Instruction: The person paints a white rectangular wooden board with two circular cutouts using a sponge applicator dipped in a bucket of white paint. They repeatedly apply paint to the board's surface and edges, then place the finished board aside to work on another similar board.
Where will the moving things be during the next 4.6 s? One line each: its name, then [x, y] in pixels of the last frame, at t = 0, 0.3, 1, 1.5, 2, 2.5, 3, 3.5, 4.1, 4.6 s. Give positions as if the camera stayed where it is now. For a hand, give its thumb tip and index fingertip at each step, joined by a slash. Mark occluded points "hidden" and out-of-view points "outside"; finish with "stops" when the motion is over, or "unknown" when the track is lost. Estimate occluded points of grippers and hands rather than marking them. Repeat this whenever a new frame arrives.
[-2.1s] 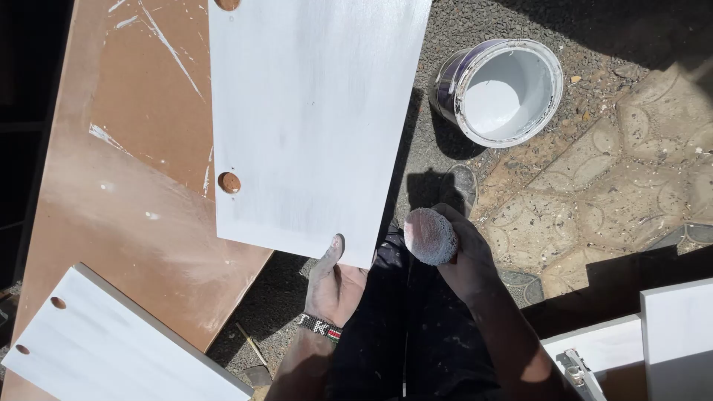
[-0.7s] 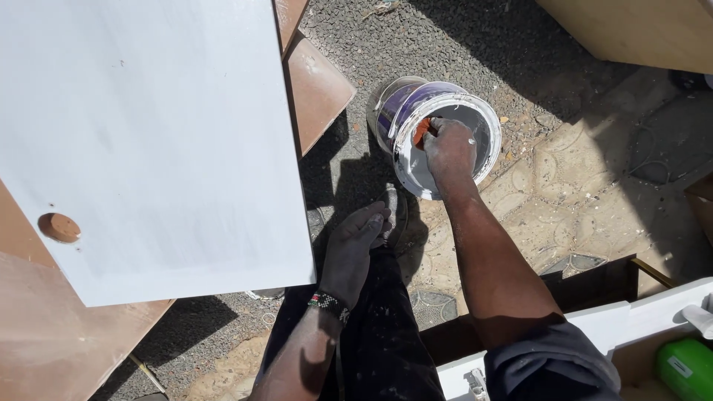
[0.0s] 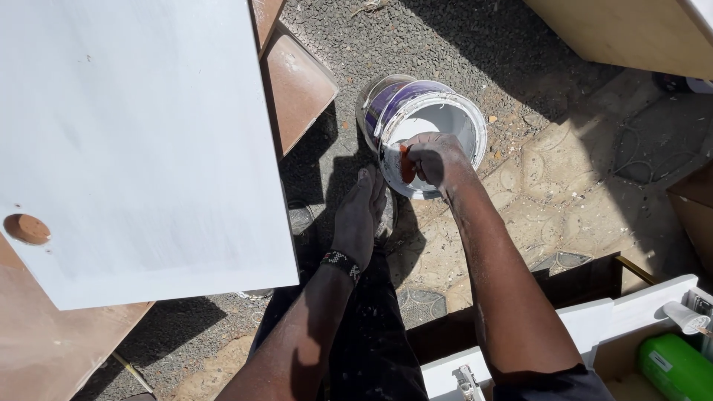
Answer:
white wooden board with two round cutouts: [106, 95] [106, 95] [106, 95] [106, 95] [64, 9] [84, 20] [103, 29] [132, 47] [174, 85] [167, 80]
orange sponge paint applicator: [405, 163] [411, 155] [424, 191] [487, 310] [347, 224] [324, 281] [336, 289] [337, 200] [311, 214] [335, 286]
left hand: [364, 172]/[375, 164] [357, 177]/[372, 166] [372, 207]/[377, 192] [338, 304]/[359, 254] [165, 77]/[49, 18] [193, 87]/[80, 33] [195, 90]/[86, 40] [204, 111]/[102, 58] [237, 157]/[157, 110] [235, 156]/[156, 110]
right hand: [420, 151]/[411, 161] [420, 151]/[415, 147] [453, 194]/[441, 164] [517, 310]/[499, 288] [372, 213]/[363, 224] [326, 276]/[320, 267] [338, 272]/[328, 268] [336, 185]/[328, 172] [309, 199]/[293, 200] [339, 289]/[320, 293]

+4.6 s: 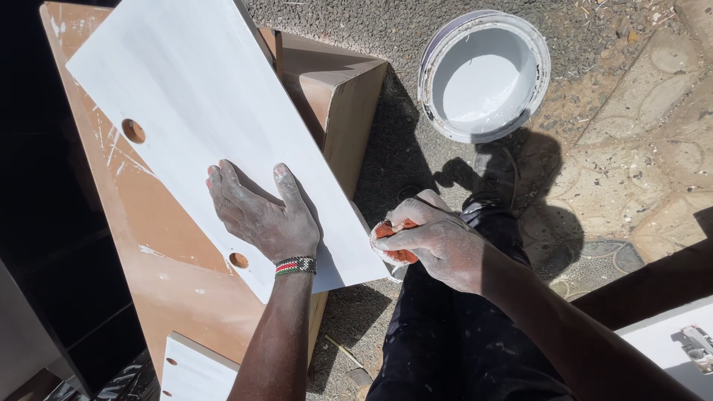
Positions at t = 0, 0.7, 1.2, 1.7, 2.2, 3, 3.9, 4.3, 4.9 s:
white wooden board with two round cutouts: [223, 139] [222, 138] [223, 140] [224, 136] [226, 138] [236, 171] [242, 168] [242, 169] [261, 139]
orange sponge paint applicator: [392, 244] [392, 251] [414, 272] [407, 251] [392, 224] [302, 140] [422, 265] [415, 238] [390, 272]
left hand: [276, 168]/[224, 159] [277, 169]/[224, 162] [279, 164]/[225, 155] [280, 160]/[227, 153] [281, 162]/[229, 154] [278, 169]/[218, 167] [279, 161]/[218, 165] [277, 164]/[217, 168] [233, 264]/[227, 256]
right hand: [395, 245]/[382, 252] [400, 244]/[393, 244] [412, 263]/[408, 257] [406, 223]/[394, 216] [376, 201]/[372, 206] [307, 138]/[288, 113] [426, 256]/[423, 251] [416, 233]/[396, 225] [379, 248]/[372, 237]

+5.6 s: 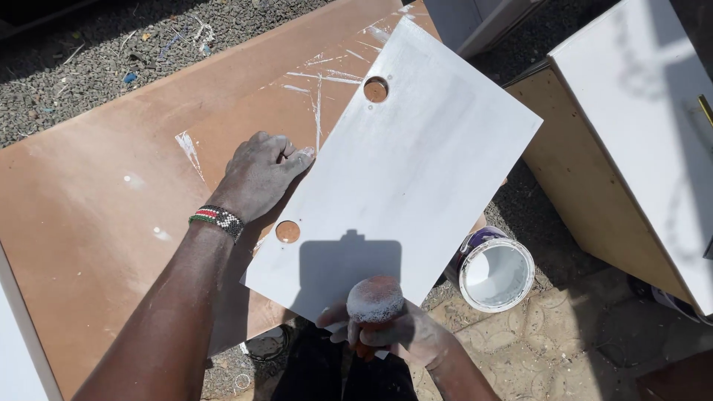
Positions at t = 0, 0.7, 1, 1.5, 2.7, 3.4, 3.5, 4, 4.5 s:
white wooden board with two round cutouts: [399, 184] [368, 246] stops
orange sponge paint applicator: [374, 307] [454, 52] [312, 224] [441, 55] [481, 272] [474, 261] [474, 263] [480, 285] [478, 283]
left hand: [311, 152]/[282, 172] [269, 121]/[292, 165] [241, 106]/[287, 157] [215, 104]/[266, 147] [470, 320]/[458, 309] [460, 308]/[452, 299] [458, 307]/[450, 295] [451, 296]/[450, 281] [448, 297]/[450, 282]
right hand: [364, 334]/[328, 318] [438, 58]/[416, 62] [302, 249]/[283, 255] [435, 59]/[417, 56] [484, 273]/[486, 260] [477, 257]/[477, 252] [477, 259]/[478, 262] [486, 283]/[479, 273] [481, 279]/[478, 277]

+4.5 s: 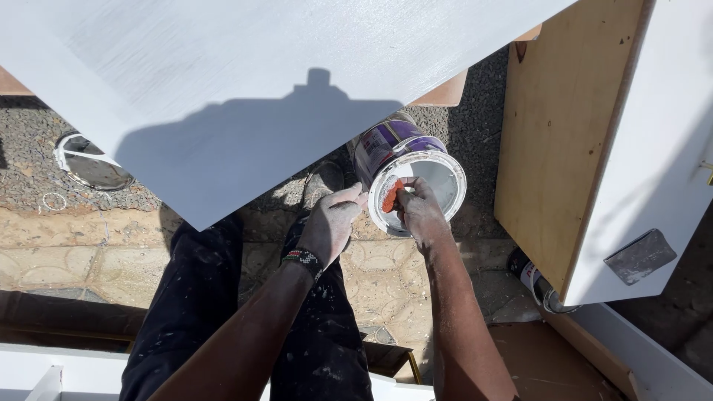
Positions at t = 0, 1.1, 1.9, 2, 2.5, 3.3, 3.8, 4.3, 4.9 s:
white wooden board with two round cutouts: [256, 31] [256, 31] [256, 31] [256, 31] [256, 31] outside outside outside outside
orange sponge paint applicator: [390, 195] [398, 181] [397, 196] [398, 201] [527, 95] outside outside outside outside
left hand: [348, 198]/[360, 184] [356, 194]/[354, 179] [364, 189]/[361, 174] [364, 192]/[361, 176] [344, 132]/[303, 169] outside outside outside outside
right hand: [396, 192]/[394, 189] [407, 174]/[405, 179] [404, 193]/[405, 189] [406, 218]/[410, 201] [540, 78]/[503, 70] outside outside outside outside

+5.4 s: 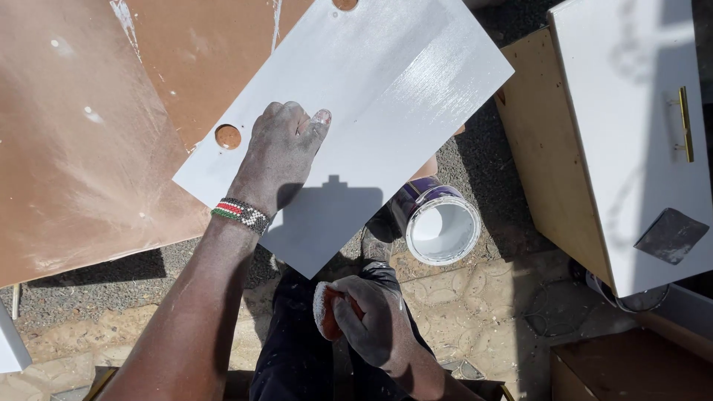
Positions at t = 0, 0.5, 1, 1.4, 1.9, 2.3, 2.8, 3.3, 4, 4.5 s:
white wooden board with two round cutouts: [351, 117] [349, 152] [349, 152] [349, 152] [349, 152] [349, 152] [320, 124] [322, 129] [340, 116] [346, 122]
orange sponge paint applicator: [331, 310] [433, 220] [432, 221] [432, 235] [432, 237] [497, 216] [364, 95] outside [282, 179] [304, 131]
left hand: [326, 118]/[303, 140] [408, 261]/[403, 252] [412, 242]/[405, 230] [405, 226]/[407, 226] [400, 224]/[404, 224] [442, 265]/[450, 265] [275, 65]/[255, 50] [258, 51]/[253, 49] [270, 60]/[246, 49] [273, 54]/[249, 61]
right hand: [339, 297]/[331, 289] [433, 227]/[435, 217] [434, 221]/[433, 215] [440, 236]/[436, 228] [439, 233]/[437, 233] [494, 206]/[484, 213] [366, 96]/[369, 87] outside [323, 152]/[325, 144] [306, 153]/[313, 155]

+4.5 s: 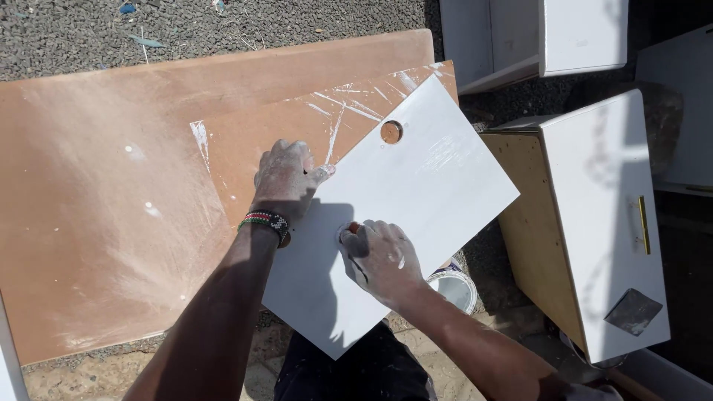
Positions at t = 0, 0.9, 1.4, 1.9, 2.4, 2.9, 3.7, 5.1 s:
orange sponge paint applicator: [350, 234] [276, 307] [442, 310] [429, 285] [427, 299] [432, 306] [435, 174] [323, 181]
left hand: [329, 168]/[308, 172] [327, 171]/[303, 175] [450, 334]/[456, 329] [420, 310]/[411, 296] [409, 298]/[409, 284] [406, 300]/[405, 281] [321, 139]/[315, 156] [307, 89]/[304, 123]
right hand: [351, 253]/[357, 256] [283, 309]/[277, 298] [443, 314]/[449, 302] [430, 288]/[432, 281] [434, 301]/[433, 292] [437, 305]/[434, 304] [444, 166]/[436, 163] [324, 198]/[321, 188]

